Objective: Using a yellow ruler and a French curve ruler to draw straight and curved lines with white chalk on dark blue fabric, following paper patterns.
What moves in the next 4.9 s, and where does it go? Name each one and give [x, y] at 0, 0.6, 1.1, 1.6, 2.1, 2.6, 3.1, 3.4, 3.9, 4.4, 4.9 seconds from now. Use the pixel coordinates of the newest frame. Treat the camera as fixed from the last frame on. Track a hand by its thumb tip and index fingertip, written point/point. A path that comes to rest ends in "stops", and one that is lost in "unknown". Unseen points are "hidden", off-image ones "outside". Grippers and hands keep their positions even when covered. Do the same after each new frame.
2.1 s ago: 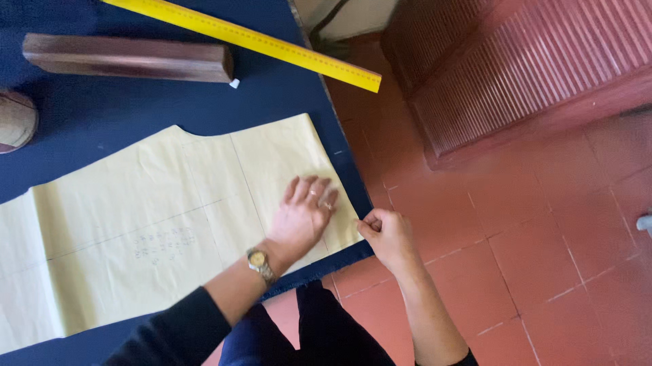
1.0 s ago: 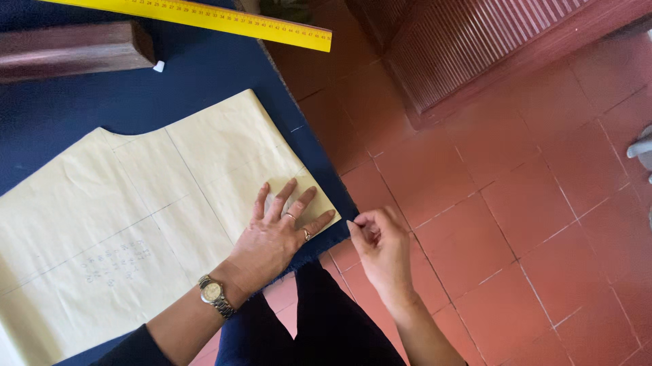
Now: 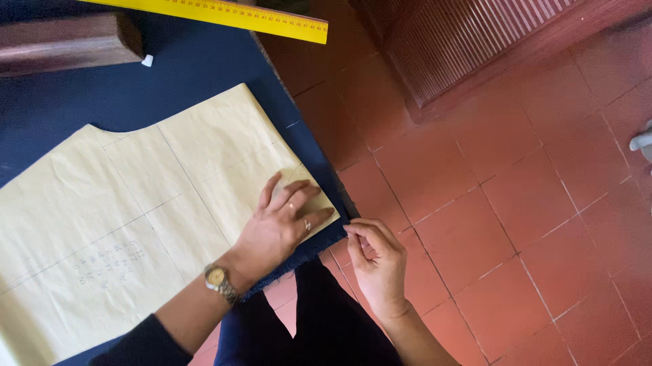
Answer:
left hand: [307, 219]/[332, 210] [333, 199]/[327, 198] [326, 193]/[324, 195] [324, 188]/[328, 189] [336, 189]/[330, 189] [311, 233]/[335, 212] [309, 234]/[338, 211] [307, 235]/[335, 211] [305, 231]/[338, 208] [300, 221]/[331, 205] [299, 221]/[330, 207]
right hand: [351, 231]/[344, 231] [352, 231]/[345, 230] [352, 231]/[345, 228] [354, 232]/[345, 230] [352, 231]/[336, 220] stops

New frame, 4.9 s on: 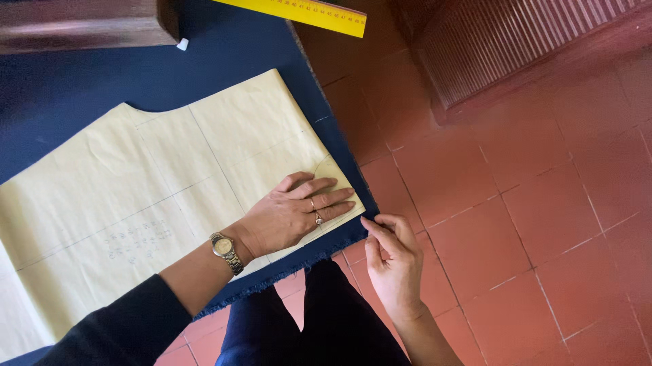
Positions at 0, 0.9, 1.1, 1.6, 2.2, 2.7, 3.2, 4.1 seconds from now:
cream paper trouser pattern: [163, 203] [139, 230] stops
long dark wooden block: [81, 24] [81, 24] [81, 24] [81, 24] [81, 24] [74, 26] [73, 38] [5, 253]
left hand: [323, 215]/[355, 203] [317, 221]/[333, 216] [325, 218]/[349, 209] [288, 226]/[298, 213] [67, 265]/[21, 236] [50, 82]/[31, 26] [65, 75]/[51, 20] [28, 276]/outside
right hand: [373, 231]/[362, 218] [269, 153]/[253, 145] [266, 152]/[256, 146] [256, 169]/[249, 146] [261, 170]/[253, 147] stops

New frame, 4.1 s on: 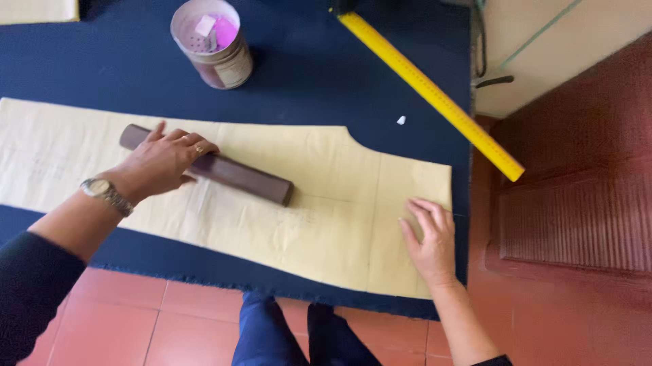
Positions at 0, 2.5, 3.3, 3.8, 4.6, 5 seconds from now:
long dark wooden block: [208, 165] [282, 211] stops
yellow straight ruler: [430, 94] hidden outside outside stops
right hand: [401, 221]/[405, 205] [411, 241]/[399, 217] [407, 251]/[402, 220] stops

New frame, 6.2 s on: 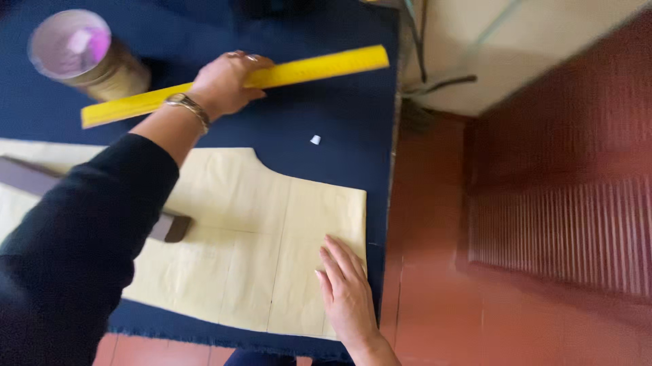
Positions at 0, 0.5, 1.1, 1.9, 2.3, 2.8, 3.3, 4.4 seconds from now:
cream paper trouser pattern: [209, 234] [209, 234] [209, 234] [209, 234] [198, 230] [226, 238] [236, 238] [236, 239]
long dark wooden block: [51, 185] [51, 185] [87, 202] [189, 130] [228, 83] [245, 78] stops
yellow straight ruler: [236, 85] [277, 71] [352, 66] stops
left hand: [261, 93]/[269, 61] [303, 80]/[318, 49] [153, 244]/[166, 196] [236, 152]/[247, 115] [270, 107]/[283, 71] [353, 206]/[343, 184] [358, 206]/[353, 193] [358, 198]/[357, 194]
right hand: [317, 269]/[318, 248] [329, 267]/[331, 257] [363, 250]/[372, 248] [364, 252]/[371, 253] [359, 252]/[364, 251] [357, 252]/[355, 248] [353, 255]/[355, 243] [347, 252]/[352, 241]

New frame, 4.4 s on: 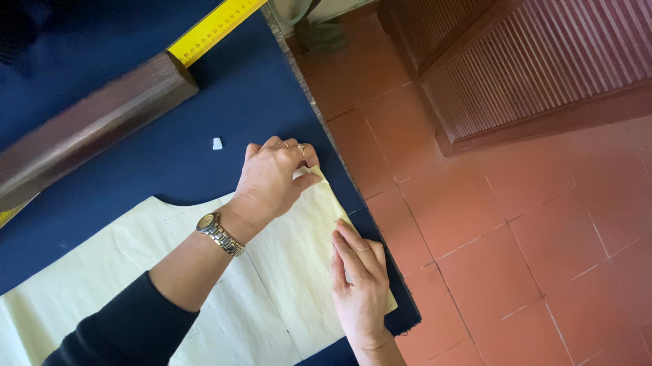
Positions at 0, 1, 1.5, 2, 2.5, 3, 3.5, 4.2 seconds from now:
cream paper trouser pattern: [214, 305] [183, 279] [210, 264] stops
left hand: [316, 176]/[312, 173] [326, 249]/[342, 230] [334, 274]/[348, 243] [337, 310]/[386, 287] [331, 308]/[391, 292] stops
right hand: [335, 246]/[333, 233] [336, 245]/[332, 235] [377, 264]/[357, 252] [414, 315]/[425, 312] [410, 319]/[413, 324] [404, 325]/[402, 325] [406, 322]/[406, 313] [404, 321]/[405, 319]

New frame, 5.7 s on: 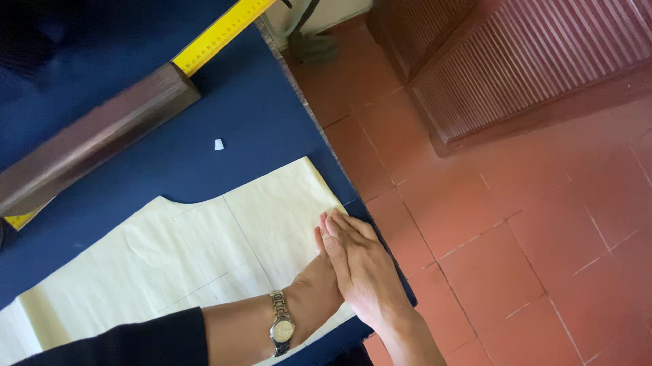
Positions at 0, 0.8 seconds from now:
left hand: [327, 286]/[340, 251] [146, 363]/[143, 342]
right hand: [329, 237]/[322, 217] [342, 234]/[337, 224]

